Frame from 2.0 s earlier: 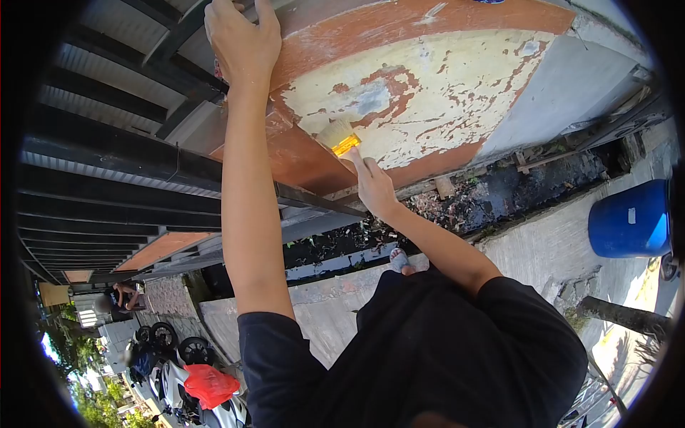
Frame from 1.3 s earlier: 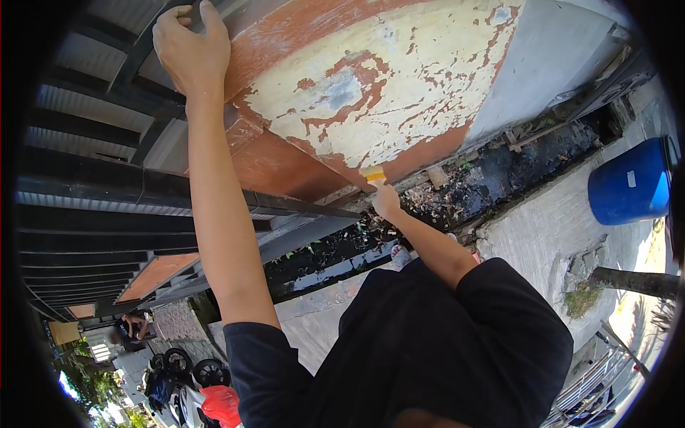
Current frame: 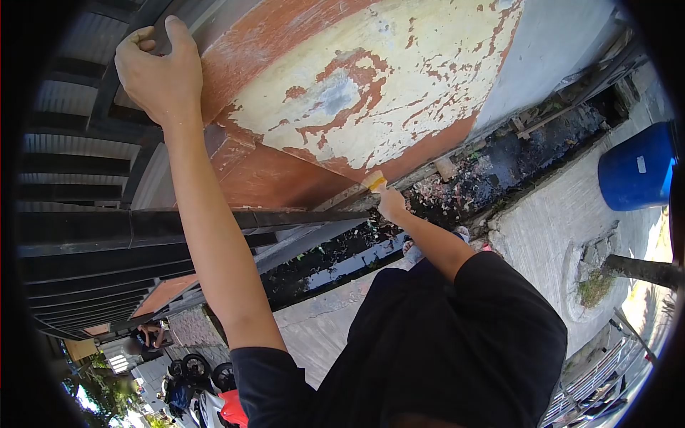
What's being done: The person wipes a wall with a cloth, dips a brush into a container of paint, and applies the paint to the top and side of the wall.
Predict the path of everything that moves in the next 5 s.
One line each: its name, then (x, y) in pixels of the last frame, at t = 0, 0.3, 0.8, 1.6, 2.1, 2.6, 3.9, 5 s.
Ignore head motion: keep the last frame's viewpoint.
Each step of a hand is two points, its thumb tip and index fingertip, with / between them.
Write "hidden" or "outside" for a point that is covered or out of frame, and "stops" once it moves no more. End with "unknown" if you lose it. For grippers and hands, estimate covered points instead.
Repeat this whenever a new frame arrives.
paintbrush with red-tipped wooden handle: (379, 186) (406, 149) (441, 95) (385, 164) (445, 113) (475, 102) (399, 177) (422, 143)
left hand: (179, 18)/(150, 32) (175, 16)/(150, 32) (172, 21)/(150, 34) (168, 18)/(146, 37) outside outside outside outside
right hand: (382, 200)/(382, 190) (399, 170)/(400, 153) (435, 122)/(443, 101) (400, 167)/(400, 161) (441, 124)/(446, 114) (467, 108)/(471, 103) (406, 185)/(402, 177) (417, 153)/(422, 145)

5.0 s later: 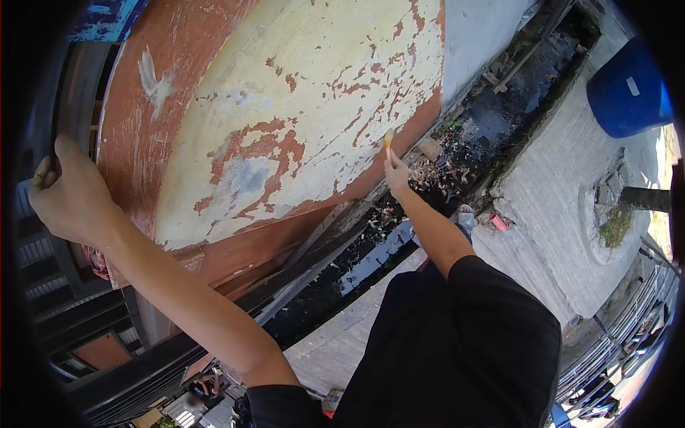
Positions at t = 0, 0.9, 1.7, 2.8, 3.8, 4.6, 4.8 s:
paintbrush with red-tipped wooden handle: (387, 147) (348, 223) hidden (482, 94) (442, 234) (443, 226) (440, 218)
left hand: (65, 138)/(52, 163) (55, 149)/(48, 167) (54, 150)/(48, 168) (372, 156)/(341, 150) (441, 223)/(444, 215) (450, 234)/(440, 214) (442, 217)/(442, 210)
right hand: (385, 160)/(388, 149) (361, 230)/(358, 236) outside (510, 122)/(505, 152) (446, 231)/(460, 184) (464, 265)/(493, 163) (475, 237)/(471, 200)

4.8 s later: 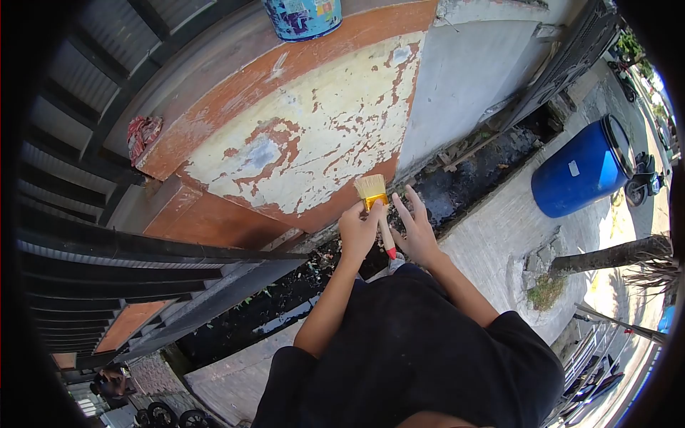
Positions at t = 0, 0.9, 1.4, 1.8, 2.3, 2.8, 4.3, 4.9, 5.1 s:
paintbrush with red-tipped wooden handle: (377, 205) (424, 87) outside outside outside outside outside outside outside
small blue paint bucket: (303, 13) (303, 13) outside outside outside outside hidden outside outside
left hand: (378, 202)/(378, 204) (352, 102)/(301, 90) (340, 10)/outside (337, 12)/outside (344, 14)/outside (343, 15)/outside unknown
right hand: (399, 232)/(397, 194) (432, 95)/(432, 82) outside outside outside outside outside outside outside

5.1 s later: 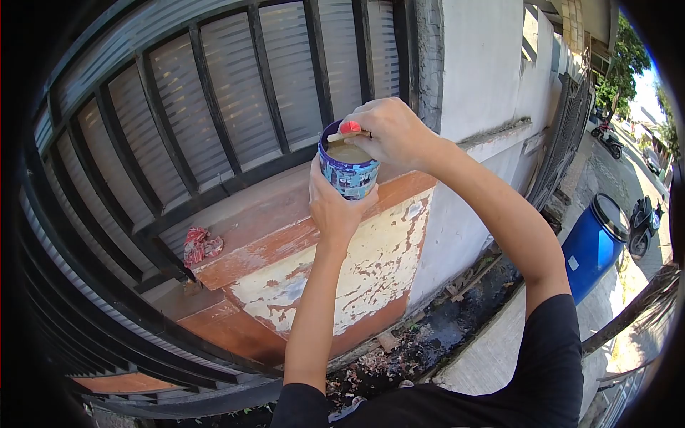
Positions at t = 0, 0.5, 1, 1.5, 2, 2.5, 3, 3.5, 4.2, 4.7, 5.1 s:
paintbrush with red-tipped wooden handle: (345, 136) (344, 137) (350, 127) (359, 126) (373, 118) (381, 115) (461, 215) (440, 215) (436, 216) (441, 187) (435, 181)
right hand: (355, 139)/(352, 133) (355, 140)/(347, 135) (357, 134)/(356, 127) (362, 127)/(364, 116) (377, 111)/(377, 111) (390, 109)/(386, 109) (474, 219)/(468, 212) (432, 225)/(439, 214) (428, 226)/(432, 217) (426, 201)/(434, 189) (418, 192)/(426, 181)

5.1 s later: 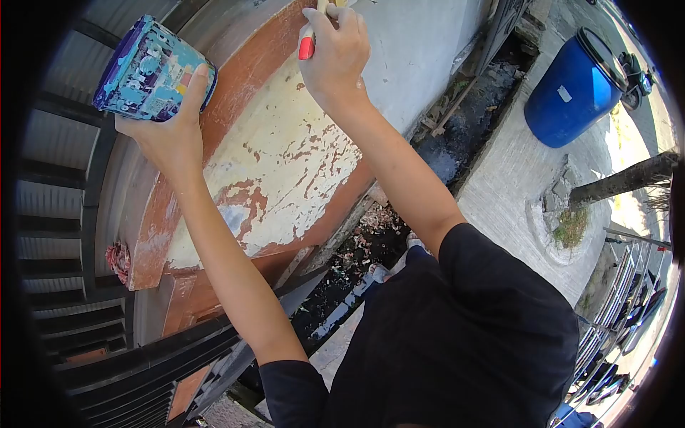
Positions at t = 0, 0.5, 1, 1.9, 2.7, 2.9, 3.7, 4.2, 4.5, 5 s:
paintbrush with red-tipped wooden handle: (324, 9) (289, 52) (314, 13) (276, 71) (333, 3) (265, 54) (301, 68) (315, 47) (306, 50) (329, 18)
right hand: (304, 36)/(307, 15) (285, 86)/(278, 68) (307, 39)/(302, 25) (280, 116)/(272, 99) (330, 26)/(324, 14) (268, 95)/(258, 81) (309, 99)/(300, 90) (317, 84)/(312, 69) (317, 80)/(309, 69) (327, 50)/(322, 39)

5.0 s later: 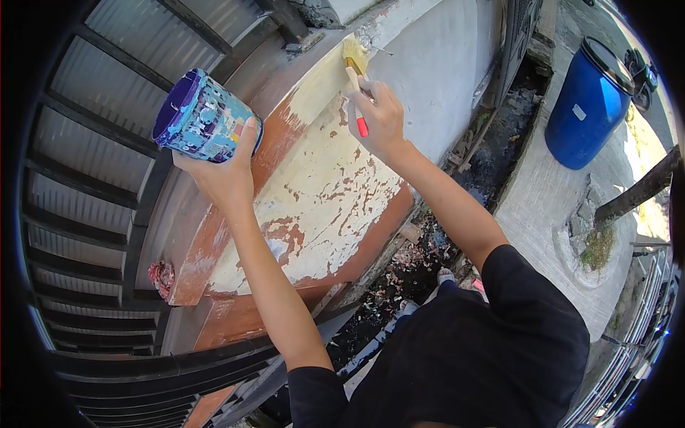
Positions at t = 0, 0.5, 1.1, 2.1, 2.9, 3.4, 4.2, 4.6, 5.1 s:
paintbrush with red-tipped wooden handle: (353, 75) (354, 87) (362, 81) (313, 134) (301, 106) (303, 114) (309, 100) (321, 107) (363, 109)
small blue paint bucket: (207, 119) (206, 119) (206, 118) (204, 119) (163, 189) stops
left hand: (253, 120)/(179, 139) (252, 119)/(176, 139) (252, 123)/(177, 140) (248, 125)/(177, 137) (201, 192)/(146, 203) stops
right hand: (354, 103)/(349, 95) (356, 111)/(350, 105) (357, 112)/(354, 103) (325, 165)/(320, 160) (308, 133)/(298, 127) (312, 146)/(303, 140) (313, 127)/(305, 119) (331, 133)/(318, 128) (365, 126)/(358, 124)

